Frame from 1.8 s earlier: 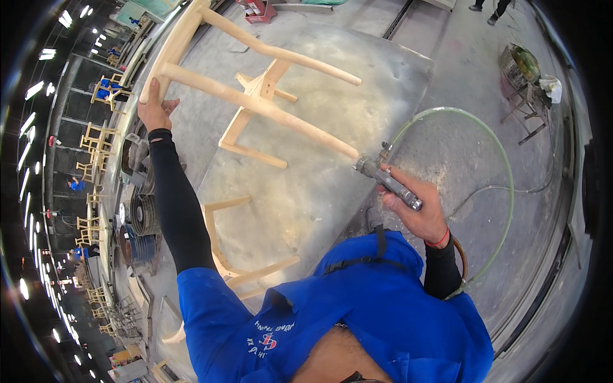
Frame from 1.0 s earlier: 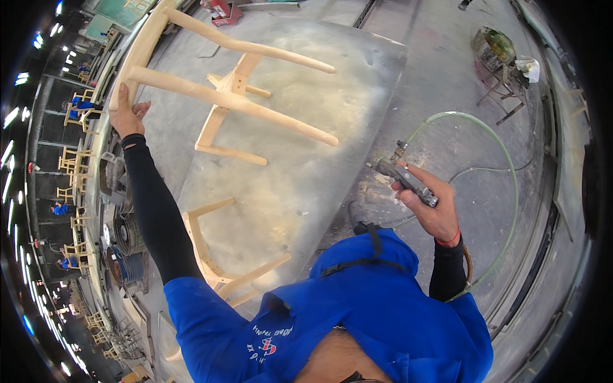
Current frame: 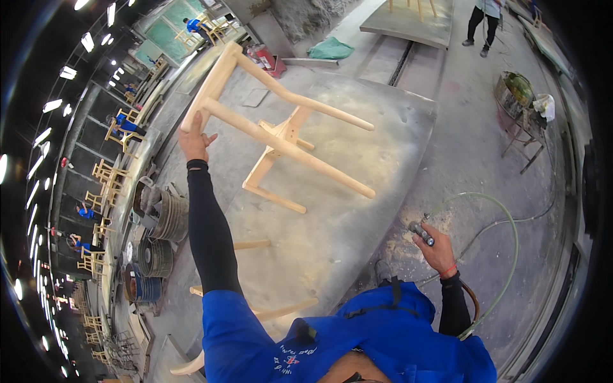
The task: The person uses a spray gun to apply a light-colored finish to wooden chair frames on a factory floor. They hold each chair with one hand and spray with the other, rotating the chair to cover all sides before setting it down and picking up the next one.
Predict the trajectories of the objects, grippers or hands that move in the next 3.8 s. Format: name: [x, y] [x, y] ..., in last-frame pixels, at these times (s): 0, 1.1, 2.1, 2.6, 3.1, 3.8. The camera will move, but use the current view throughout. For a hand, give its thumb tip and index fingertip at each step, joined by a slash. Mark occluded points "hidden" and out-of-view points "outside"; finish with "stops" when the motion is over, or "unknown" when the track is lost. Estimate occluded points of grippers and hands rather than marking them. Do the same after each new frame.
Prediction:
wooden chair frame: [281, 136] [347, 136] [340, 102] stops
wooden chair frame: [251, 306] [251, 306] [251, 306] [234, 294] [231, 313] [221, 298]
metal spray gun with hose: [420, 232] [414, 235] [408, 240] [355, 245] [355, 242] [330, 257]
left hand: [199, 113]/[196, 119] [354, 136]/[343, 120] [346, 270]/[340, 263] [239, 305]/[233, 311] [277, 351]/[271, 355] [144, 339]/[145, 335]
right hand: [415, 238]/[423, 224] [407, 240]/[415, 229] [404, 244]/[403, 241] [355, 253]/[353, 244] [353, 247]/[354, 248] [334, 265]/[329, 250]

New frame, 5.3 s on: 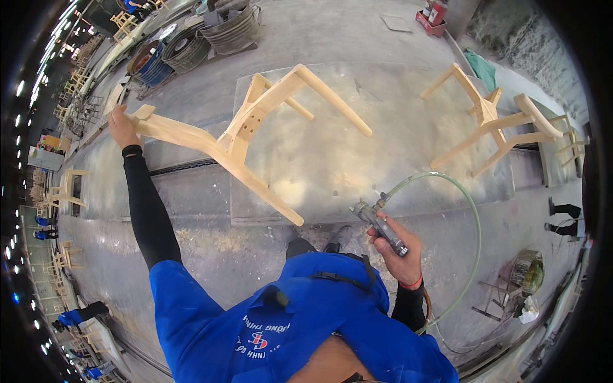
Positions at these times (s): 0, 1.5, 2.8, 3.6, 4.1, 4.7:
wooden chair frame: [241, 129] [251, 123] [250, 121] [246, 131] [316, 149] [310, 108]
metal spray gun with hose: [377, 224] [356, 300] [273, 290] [286, 279] [345, 296] [361, 276]
left hand: [117, 108]/[125, 104] [132, 88]/[139, 87] [106, 95]/[138, 83] [178, 138]/[169, 132] [283, 205]/[272, 190] [208, 68]/[204, 53]
right hand: [374, 242]/[380, 214] [348, 311]/[363, 290] [267, 320]/[286, 279] [277, 294]/[293, 271] [332, 300]/[353, 286] [350, 284]/[367, 268]

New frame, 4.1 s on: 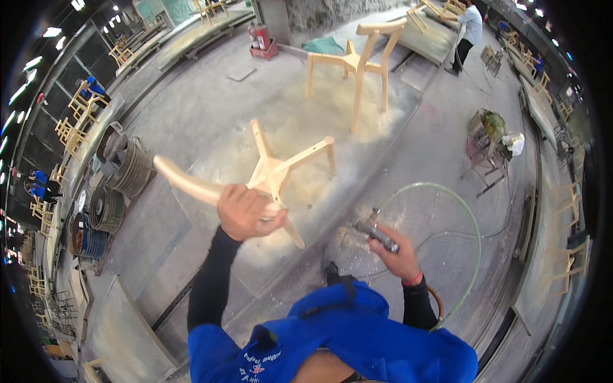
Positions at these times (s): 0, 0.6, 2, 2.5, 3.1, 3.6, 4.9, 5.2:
wooden chair frame: [268, 176] [239, 165] [252, 166] [260, 157] [262, 151] [280, 143] [260, 132] [250, 119]
metal spray gun with hose: [374, 234] [369, 212] [348, 196] [313, 177] [288, 148] [257, 152] [351, 197] [334, 187]
left hand: [280, 207]/[265, 202] [155, 176]/[143, 170] [173, 154]/[167, 141] [255, 210]/[246, 206] [263, 218]/[253, 210] [304, 211]/[292, 203] [261, 188]/[261, 191] [220, 159]/[226, 160]
right hand: [370, 244]/[372, 225] [368, 222]/[367, 205] [341, 200]/[344, 193] [311, 185]/[314, 171] [283, 153]/[286, 144] [258, 173]/[256, 140] [345, 203]/[351, 188] [328, 196]/[334, 178]

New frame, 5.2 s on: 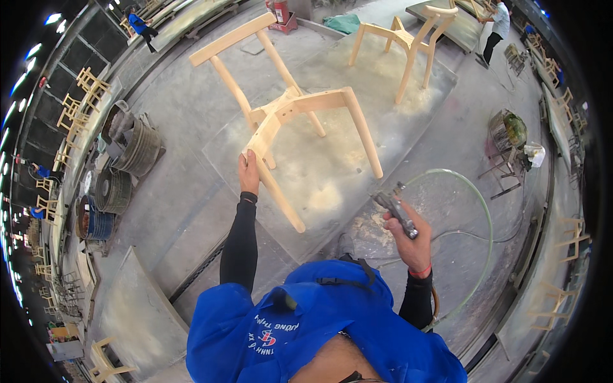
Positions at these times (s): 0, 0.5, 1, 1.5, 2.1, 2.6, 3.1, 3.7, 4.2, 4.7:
wooden chair frame: [285, 105] [288, 100] [290, 97] [289, 96] [291, 90] [301, 83] [297, 80] [301, 78] [304, 74] [308, 85]
metal spray gun with hose: [395, 211] [390, 199] [427, 219] [419, 224] [410, 246] [363, 200] [315, 147] [348, 146] [380, 143] [393, 95]
left hand: [249, 152]/[255, 152] [253, 142]/[256, 143] [258, 139]/[250, 134] [258, 129]/[253, 123] [255, 113]/[252, 116] [252, 109]/[247, 107] [247, 111]/[242, 113] [246, 115]/[242, 117] [254, 118]/[249, 118] [284, 149]/[278, 144]
right hand: [389, 221]/[394, 200] [382, 211]/[392, 187] [417, 231]/[430, 211] [410, 237]/[424, 214] [403, 260]/[413, 238] [358, 205]/[364, 194] [312, 155]/[315, 140] [345, 151]/[346, 139] [377, 148]/[378, 137] [392, 102]/[392, 88]

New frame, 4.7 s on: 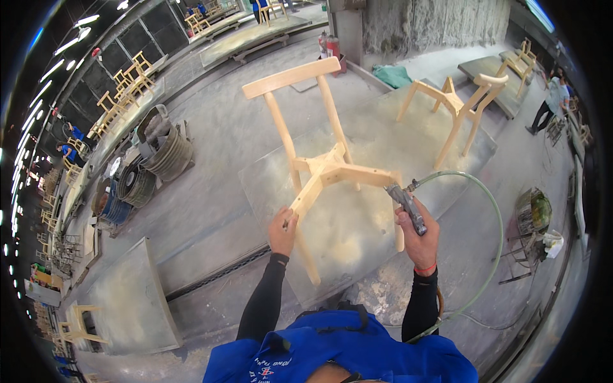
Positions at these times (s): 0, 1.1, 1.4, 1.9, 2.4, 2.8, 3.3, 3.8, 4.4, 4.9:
wooden chair frame: [326, 169] [339, 208] [336, 195] [325, 180] [325, 180] [325, 180] [323, 182] [325, 181] [326, 179] [330, 185]
metal spray gun with hose: [405, 204] [446, 262] [446, 284] [469, 275] [451, 268] [446, 285] [441, 272] [447, 250] [451, 227] [456, 250]
left hand: [294, 219]/[290, 212] [316, 274]/[312, 256] [291, 246]/[288, 231] [272, 229]/[262, 225] [290, 301]/[289, 298] [327, 257]/[321, 249] [364, 240]/[351, 228] [354, 237]/[345, 230] [351, 232]/[340, 225] [336, 259]/[329, 243]
right hand: [401, 214]/[407, 194] [438, 267]/[450, 256] [439, 288]/[449, 276] [470, 293]/[473, 266] [453, 278]/[450, 264] [448, 288]/[443, 286] [446, 275]/[441, 276] [459, 231]/[452, 232] [455, 230]/[449, 229] [454, 253]/[454, 240]

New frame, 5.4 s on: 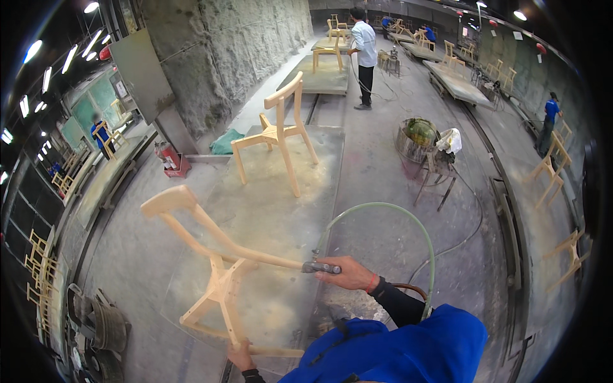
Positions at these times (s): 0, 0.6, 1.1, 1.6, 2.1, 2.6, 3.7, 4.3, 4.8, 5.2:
wooden chair frame: [222, 282] [197, 262] [194, 264] [191, 269] [189, 269] [188, 270] [198, 272] stops
metal spray gun with hose: [321, 267] [334, 275] [330, 270] [324, 275] [259, 268] [281, 271] [286, 296] [305, 288] [311, 285] [315, 286]
left hand: [245, 340]/[235, 334] [170, 319]/[175, 317] [166, 316]/[172, 315] [164, 317]/[170, 316] [161, 318]/[166, 316] [161, 317]/[166, 316] [181, 331]/[186, 326] stops
right hand: [317, 276]/[315, 263] [331, 283]/[328, 269] [333, 281]/[329, 262] [323, 282]/[323, 271] [259, 274]/[258, 264] [278, 276]/[278, 266] [293, 305]/[285, 289] [310, 297]/[303, 280] [316, 296]/[309, 278] [319, 297]/[311, 279]

